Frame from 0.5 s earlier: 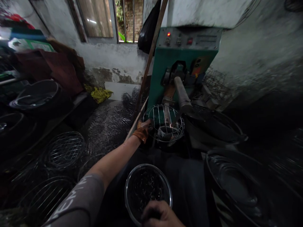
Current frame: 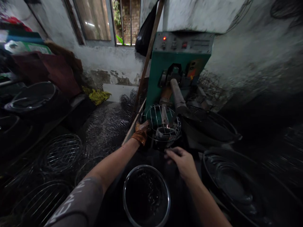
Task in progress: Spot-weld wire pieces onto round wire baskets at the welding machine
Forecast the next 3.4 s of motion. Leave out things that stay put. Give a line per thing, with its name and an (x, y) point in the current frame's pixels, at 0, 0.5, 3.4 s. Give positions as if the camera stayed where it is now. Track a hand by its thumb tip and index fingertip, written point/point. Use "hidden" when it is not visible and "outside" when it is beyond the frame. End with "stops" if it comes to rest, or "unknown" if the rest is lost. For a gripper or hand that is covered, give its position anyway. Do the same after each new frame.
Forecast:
short wire piece: (167, 150) (169, 137) hidden
right hand: (165, 151)/(166, 153) (164, 136)/(167, 138) (150, 198)/(145, 194)

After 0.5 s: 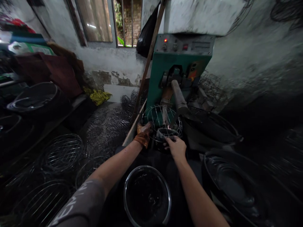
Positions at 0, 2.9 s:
right hand: (165, 137)/(167, 139) (151, 199)/(145, 195)

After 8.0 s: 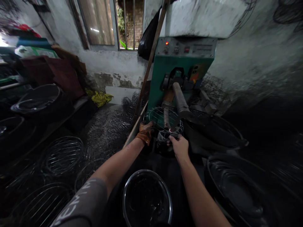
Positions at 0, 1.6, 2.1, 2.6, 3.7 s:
short wire piece: hidden hidden (165, 146) (166, 143) (170, 138)
left hand: (157, 122)/(150, 121) (146, 117)/(148, 118) (156, 127)/(148, 122) (157, 126)/(149, 123) (159, 124)/(150, 120)
right hand: (169, 136)/(170, 136) (148, 177)/(149, 178) (162, 146)/(164, 146) (163, 143)/(166, 143) (166, 140)/(166, 141)

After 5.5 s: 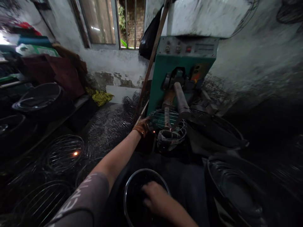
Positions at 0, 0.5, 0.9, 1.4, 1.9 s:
right hand: (147, 196)/(143, 190) (139, 210)/(137, 209) (146, 204)/(139, 196) (171, 139)/(172, 141) (169, 142)/(168, 141)

